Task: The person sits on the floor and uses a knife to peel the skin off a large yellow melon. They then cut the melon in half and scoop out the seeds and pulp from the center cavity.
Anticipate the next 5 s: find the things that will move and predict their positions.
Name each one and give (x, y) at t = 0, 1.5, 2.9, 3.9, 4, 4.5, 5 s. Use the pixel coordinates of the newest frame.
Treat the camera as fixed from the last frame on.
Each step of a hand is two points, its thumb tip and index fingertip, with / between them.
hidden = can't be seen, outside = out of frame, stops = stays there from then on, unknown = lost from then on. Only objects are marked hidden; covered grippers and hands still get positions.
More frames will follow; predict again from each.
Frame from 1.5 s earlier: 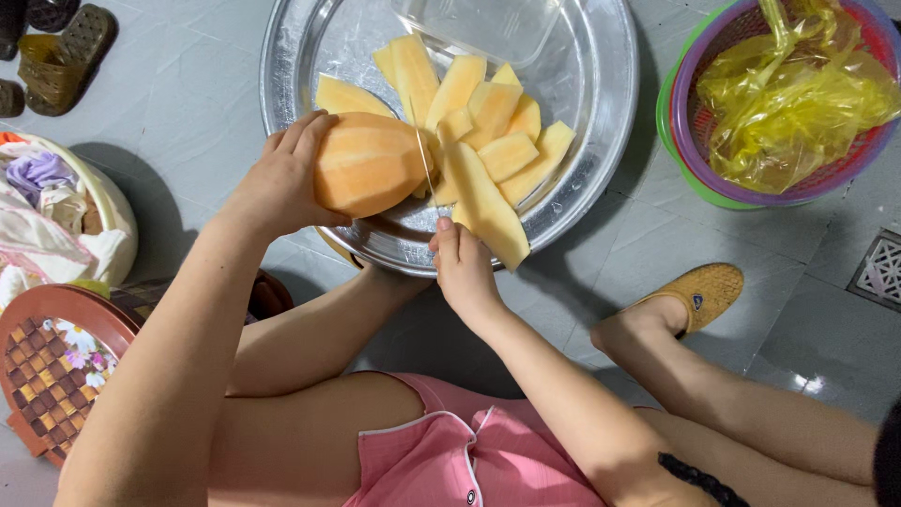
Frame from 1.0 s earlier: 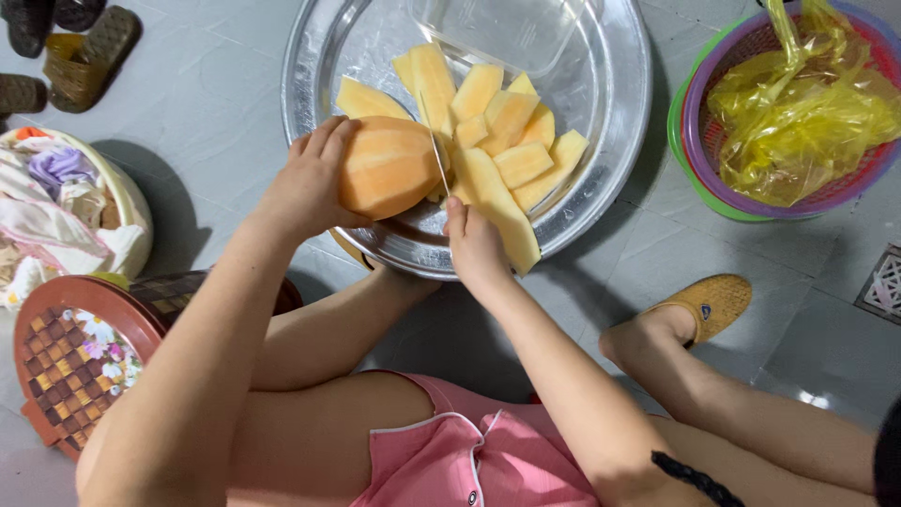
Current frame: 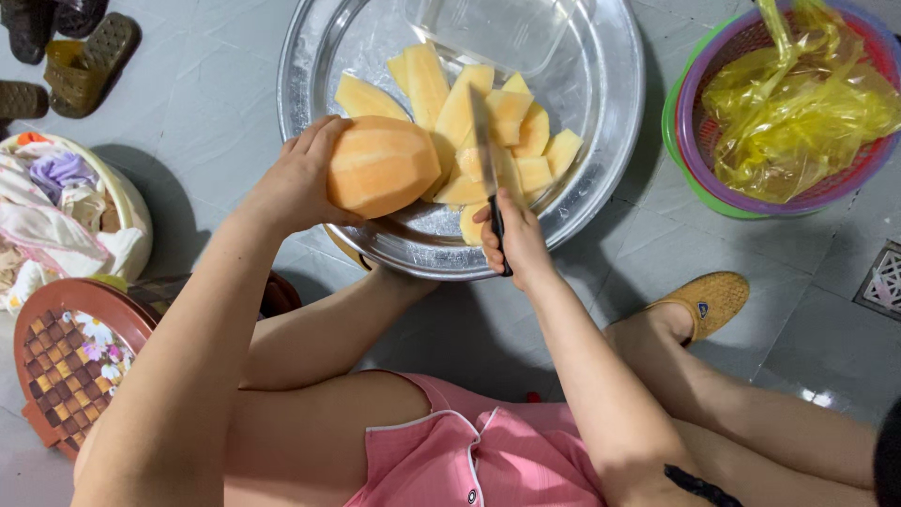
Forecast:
black-handled kitchen knife: (489, 176) (497, 81) (542, 116) (582, 107) (578, 114) (477, 140) (459, 163)
peeled orange melon (main piece): (380, 166) (415, 138) (385, 134) (397, 142) (400, 142) (411, 153) (414, 152)
left hand: (356, 229)/(343, 118) (357, 127)/(355, 128) (335, 127)/(336, 134) (354, 137)/(339, 127) (359, 141)/(340, 127) (394, 167)/(342, 126) (364, 157)/(352, 129)
right hand: (504, 190)/(481, 222) (479, 107)/(478, 106) (515, 136)/(534, 135) (555, 156)/(568, 169) (549, 156)/(557, 169) (467, 182)/(476, 200) (450, 211)/(459, 204)

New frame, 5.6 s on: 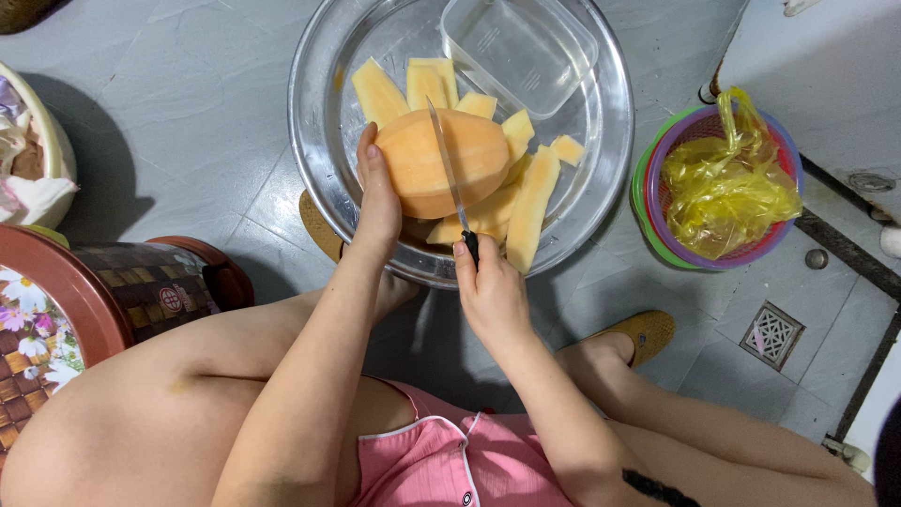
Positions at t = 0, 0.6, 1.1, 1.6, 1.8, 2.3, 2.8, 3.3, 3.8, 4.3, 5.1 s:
black-handled kitchen knife: (458, 200) (452, 191) (449, 181) (439, 187) (440, 181) (441, 161) (448, 165) (461, 181) (463, 167) (473, 175) (499, 100)
peeled orange melon (main piece): (439, 162) (439, 160) (436, 160) (424, 157) (427, 155) (426, 132) (427, 130) (435, 129) (402, 158) (390, 164) (400, 171)
peeled orange melon half: hidden hidden hidden hidden hidden hidden hidden hidden (466, 108) (466, 108) (450, 97)
left hand: (369, 148)/(373, 126) (412, 154)/(373, 131) (410, 155)/(372, 134) (403, 161)/(363, 137) (408, 166)/(365, 135) (434, 198)/(361, 111) (430, 194)/(381, 102) (430, 196)/(381, 95) (430, 212)/(351, 122) (366, 174)/(340, 140) (353, 150)/(369, 143)
right hand: (459, 246)/(470, 249) (450, 231)/(468, 240) (449, 221)/(467, 237) (445, 217)/(464, 227) (445, 213)/(463, 227) (451, 193)/(474, 195) (452, 191)/(474, 195) (462, 196)/(476, 201) (471, 197)/(487, 207) (482, 206)/(494, 216) (486, 129)/(502, 135)

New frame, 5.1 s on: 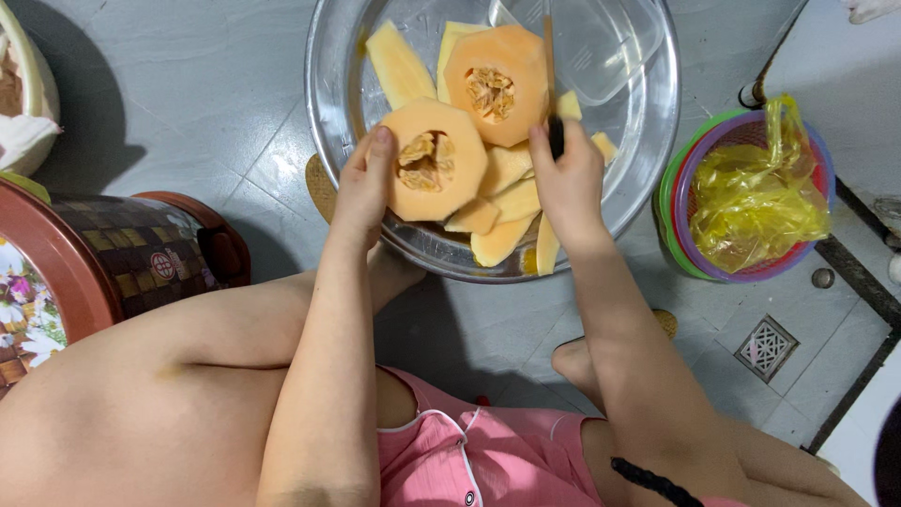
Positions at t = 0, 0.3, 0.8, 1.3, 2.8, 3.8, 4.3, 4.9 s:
black-handled kitchen knife: (552, 96) (514, 39) (554, 79) (552, 211) (492, 239) (541, 256) (526, 216) (498, 214)
peeled orange melon (main piece): (429, 159) (445, 166) (464, 168) (469, 169) (464, 167) (475, 174) (469, 156) (466, 152)
peeled orange melon half: (497, 85) (451, 47) (478, 59) stops
left hand: (383, 132)/(395, 123) (406, 134)/(409, 128) (432, 134)/(442, 139) (443, 136)/(434, 138) (431, 139)/(431, 143) (437, 141)/(429, 170) (462, 160)/(434, 147) (447, 148)/(433, 146)
right hand: (533, 127)/(548, 133) (496, 45)/(521, 57) (542, 117)/(549, 134) (549, 251)/(549, 262) (498, 274)/(516, 287) (545, 279)/(572, 293) (534, 249)/(557, 269) (498, 231)/(515, 246)

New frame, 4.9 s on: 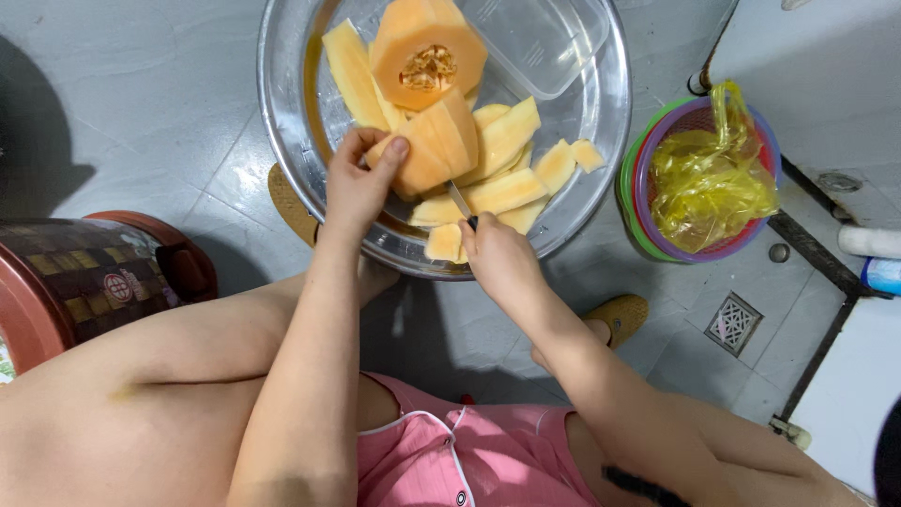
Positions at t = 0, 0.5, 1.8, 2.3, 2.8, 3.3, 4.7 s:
black-handled kitchen knife: (463, 207) (475, 217) (445, 186) (452, 187) (462, 172) (481, 137) (564, 168)
peeled orange melon (main piece): (425, 146) (443, 161) (435, 169) (412, 192) (388, 179) (420, 202) (485, 186)
left hand: (404, 144)/(392, 143) (424, 145)/(408, 161) (442, 198)/(401, 161) (414, 177)/(405, 169) (383, 176)/(379, 144) (412, 199)/(418, 160) (473, 171)/(451, 158)
right hand: (464, 224)/(483, 237) (473, 234)/(489, 251) (454, 218)/(468, 223) (462, 221)/(474, 235) (476, 209)/(486, 213) (487, 175)/(496, 183) (524, 202)/(533, 205)

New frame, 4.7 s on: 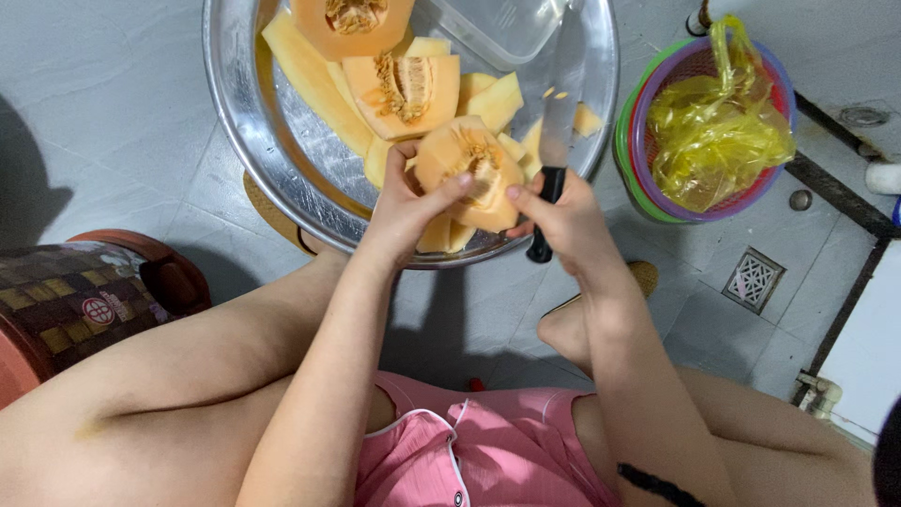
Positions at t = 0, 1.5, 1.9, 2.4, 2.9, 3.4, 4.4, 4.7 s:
black-handled kitchen knife: (553, 148) (465, 224) (504, 200) (469, 234) (500, 189) (487, 195) (476, 207) (476, 237)
peeled orange melon (main piece): (469, 173) (444, 175) (437, 180) (447, 171) (438, 174) (435, 177) (424, 159) (419, 152)
left hand: (452, 160)/(432, 144) (349, 135)/(438, 133) (357, 133)/(446, 139) (345, 135)/(436, 131) (381, 132)/(439, 134) (403, 136)/(445, 142) (375, 122)/(423, 124) (365, 121)/(412, 117)
right hand: (511, 189)/(522, 191) (504, 250)/(480, 245) (536, 229)/(515, 237) (515, 260)/(498, 247) (524, 215)/(501, 226) (489, 214)/(467, 213) (486, 217)/(467, 231) (482, 236)/(463, 220)

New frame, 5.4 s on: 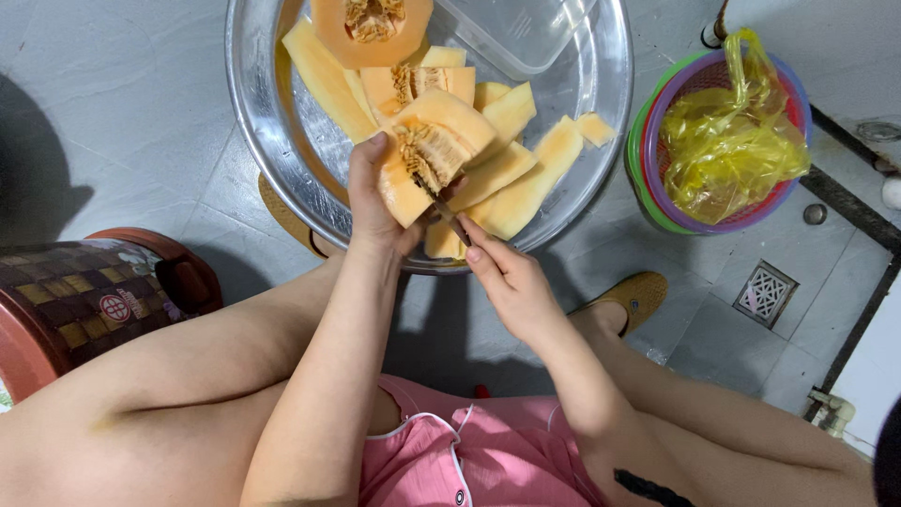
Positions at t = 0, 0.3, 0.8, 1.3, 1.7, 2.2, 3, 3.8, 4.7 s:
black-handled kitchen knife: (456, 228) (468, 235) (483, 239) (472, 238) (469, 226) (502, 206) (515, 225) (495, 227) (528, 202)
peeled orange melon (main piece): (429, 155) (426, 152) (419, 163) (426, 169) (426, 170) (427, 174) (429, 177) (435, 185) (468, 196)
left hand: (374, 137)/(418, 118) (370, 137)/(419, 118) (347, 134)/(420, 120) (388, 141)/(420, 128) (390, 139)/(424, 136) (387, 126)/(426, 137) (391, 126)/(424, 138) (399, 133)/(437, 149) (435, 177)/(454, 155)
right hand: (471, 253)/(463, 219) (476, 239)/(465, 248) (497, 241)/(479, 263) (473, 253)/(475, 211) (469, 246)/(473, 209) (509, 216)/(499, 194) (515, 227)/(498, 204) (506, 222)/(489, 236) (508, 193)/(511, 217)

